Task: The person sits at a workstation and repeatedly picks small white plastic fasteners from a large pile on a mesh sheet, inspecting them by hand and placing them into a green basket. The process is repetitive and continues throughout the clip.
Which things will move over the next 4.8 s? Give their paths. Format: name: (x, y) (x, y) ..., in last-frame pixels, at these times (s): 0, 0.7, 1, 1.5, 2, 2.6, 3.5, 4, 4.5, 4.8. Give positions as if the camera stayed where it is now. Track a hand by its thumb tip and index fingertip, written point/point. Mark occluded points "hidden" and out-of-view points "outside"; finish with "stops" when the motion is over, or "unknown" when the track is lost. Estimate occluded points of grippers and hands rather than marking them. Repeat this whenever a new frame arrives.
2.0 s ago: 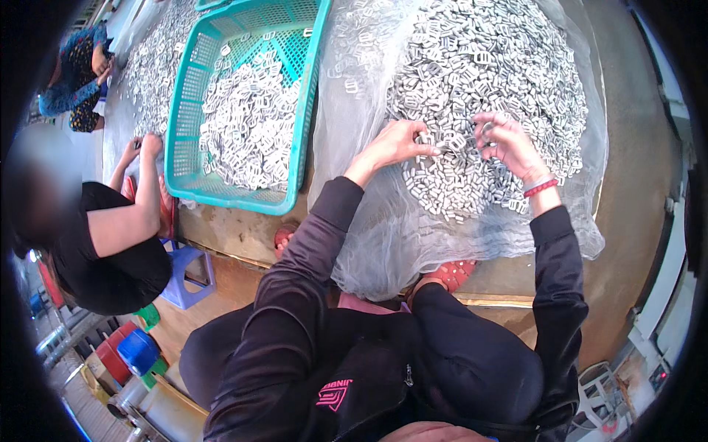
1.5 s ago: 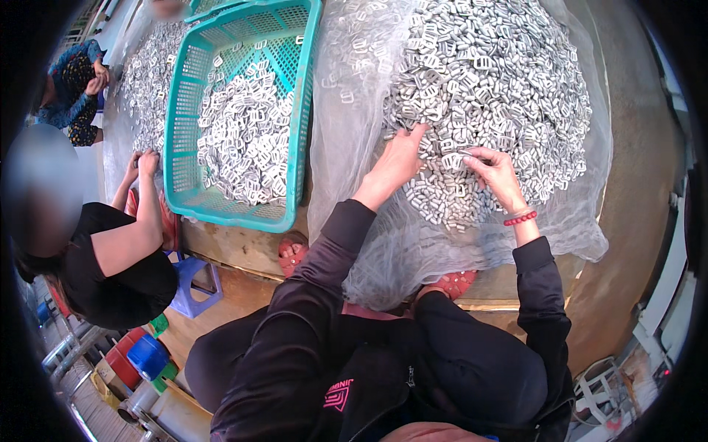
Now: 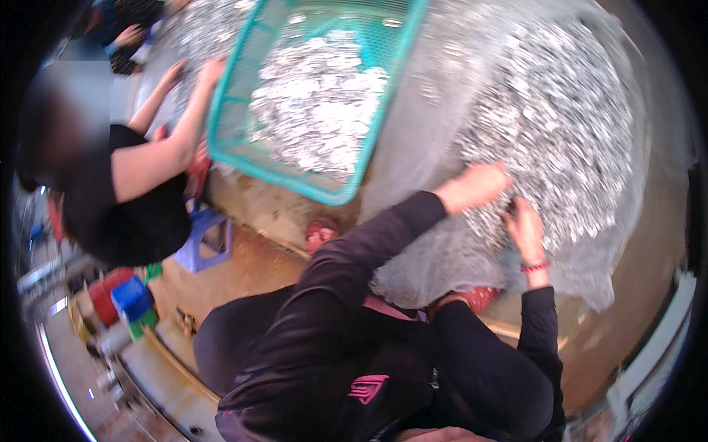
handful of white buckles: hidden hidden (482, 158) (507, 164) (476, 150) (490, 166) (509, 190) hidden hidden hidden
handful of white buckles: hidden hidden (559, 213) (538, 215) (533, 186) (540, 189) (552, 194) hidden hidden hidden
left hand: (492, 193)/(502, 184) (497, 168)/(492, 162) (505, 139)/(505, 148) (511, 175)/(510, 150) (491, 153)/(484, 151) (497, 179)/(495, 170) (512, 165)/(526, 176) (341, 8)/(334, 5) (487, 161)/(504, 139) (487, 180)/(500, 171)
right hand: (506, 214)/(512, 205) (531, 197)/(533, 172) (572, 197)/(559, 186) (544, 198)/(529, 169) (523, 187)/(527, 172) (515, 199)/(522, 190) (563, 178)/(548, 168) (542, 167)/(563, 130) (503, 189)/(514, 154) (518, 194)/(518, 172)

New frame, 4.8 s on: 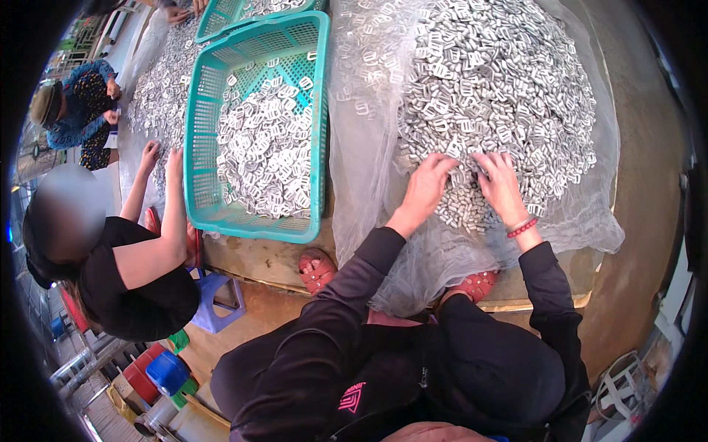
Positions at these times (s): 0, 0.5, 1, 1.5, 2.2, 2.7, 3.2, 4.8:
handful of white buckles: hidden (433, 164) (429, 150) (463, 149) (456, 151) (461, 154) (466, 155) (452, 154)
left hand: (446, 172)/(456, 159) (444, 150)/(438, 125) (422, 158)/(435, 134) (475, 153)/(471, 133) (449, 160)/(457, 140) (472, 164)/(470, 148) (458, 157)/(456, 148) (451, 161)/(442, 154)
right hand: (483, 174)/(475, 153) (485, 168)/(492, 127) (469, 154)/(470, 131) (475, 159)/(471, 143) (473, 158)/(460, 149) (489, 160)/(476, 156) (485, 162)/(479, 149) (459, 160)/(461, 155)

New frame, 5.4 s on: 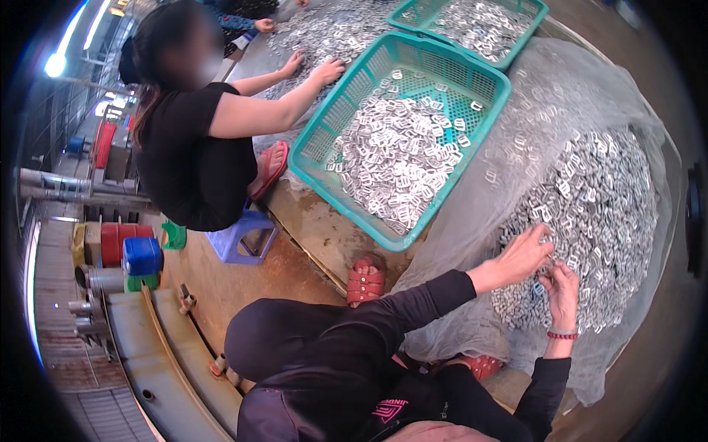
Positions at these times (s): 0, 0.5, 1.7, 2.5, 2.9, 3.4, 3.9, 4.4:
handful of white buckles: (548, 263) (548, 263) (540, 263) (459, 151) hidden hidden hidden hidden
handful of white buckles: hidden hidden hidden hidden hidden (540, 270) (559, 277) (556, 275)
left hand: (544, 257)/(543, 248) (555, 258)/(556, 253) (538, 250)/(541, 259) (449, 121)/(470, 123) (511, 276)/(542, 254) (526, 271)/(531, 251) (535, 244)/(552, 223) (532, 241)/(529, 251)
right hand: (553, 265)/(549, 258) (560, 266)/(559, 259) (550, 271)/(547, 258) (551, 264)/(570, 240) (532, 287)/(542, 259) (530, 272)/(539, 258) (571, 272)/(568, 258) (567, 271)/(561, 255)

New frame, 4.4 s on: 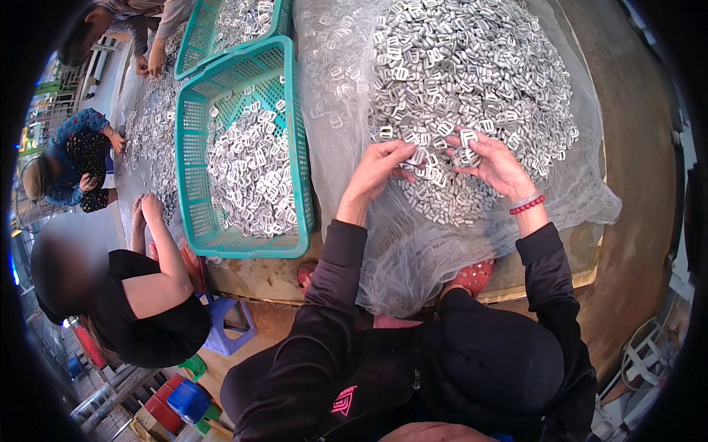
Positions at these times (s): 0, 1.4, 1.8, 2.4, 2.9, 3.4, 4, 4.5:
handful of white buckles: (415, 158) hidden hidden (388, 158) (395, 163) (401, 167) (386, 166) hidden
handful of white buckles: (466, 151) (463, 154) (467, 154) (464, 160) (479, 166) (451, 174) (447, 154) (459, 154)
left hand: (409, 145)/(417, 155) (426, 158)/(416, 153) (411, 159)/(400, 160) (385, 135)/(397, 147) (416, 176)/(405, 165) (417, 173)/(416, 165) (387, 146)/(404, 156) (415, 163)/(400, 159)
right hand: (471, 140)/(457, 129) (467, 149)/(454, 131) (458, 146)/(457, 144) (461, 156)/(461, 158) (483, 160)/(459, 149) (439, 183)/(442, 171) (440, 162)/(438, 147) (459, 146)/(459, 149)

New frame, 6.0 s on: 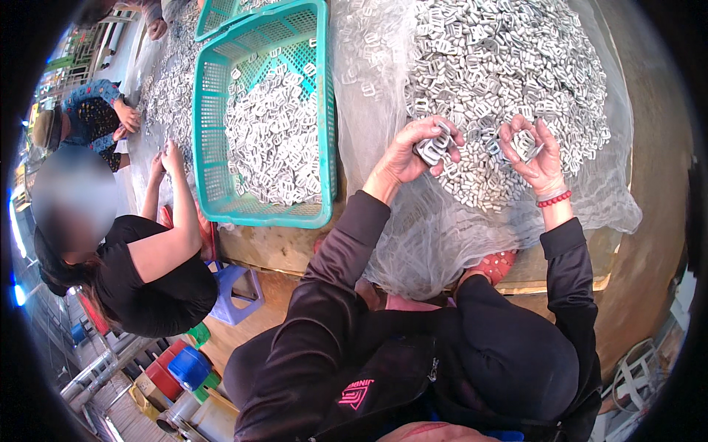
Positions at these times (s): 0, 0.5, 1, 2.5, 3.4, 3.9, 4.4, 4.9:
handful of white buckles: (434, 148) hidden hidden (448, 136) hidden hidden hidden hidden
handful of white buckles: (524, 146) (515, 139) (500, 139) (526, 129) hidden hidden hidden hidden
left hand: (438, 124)/(453, 133) (449, 165)/(447, 160) (465, 158)/(464, 158) (454, 131)/(465, 112) (222, 110)/(196, 124) (459, 142)/(455, 109) (454, 130)/(454, 125) (454, 130)/(454, 117)
right hand: (532, 125)/(516, 127) (507, 144)/(507, 133) (503, 146)/(502, 126) (529, 114)/(515, 91) (472, 154)/(464, 124) (504, 127)/(498, 103) (493, 128)/(489, 132) (490, 130)/(477, 124)

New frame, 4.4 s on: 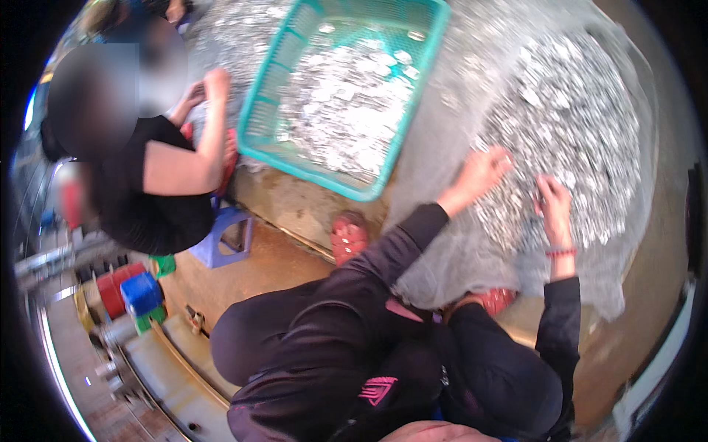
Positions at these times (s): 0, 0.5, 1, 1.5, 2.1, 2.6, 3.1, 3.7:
handful of white buckles: hidden (535, 192) (523, 195) (534, 199) (559, 215) (562, 210) (564, 206) (536, 184)
handful of white buckles: hidden (507, 167) (487, 160) (501, 155) (500, 156) (500, 156) hidden hidden
left hand: (507, 168)/(508, 164) (511, 168)/(513, 157) (508, 145)/(501, 153) (505, 158)/(499, 150) (490, 187)/(483, 176) (510, 170)/(504, 157) (512, 164)/(498, 166) (483, 179)/(481, 172)
right hand: (540, 181)/(534, 183) (541, 181)/(530, 172) (515, 200)/(522, 190) (527, 207)/(526, 195) (570, 192)/(556, 208) (500, 214)/(503, 200) (569, 200)/(561, 187) (533, 188)/(538, 180)

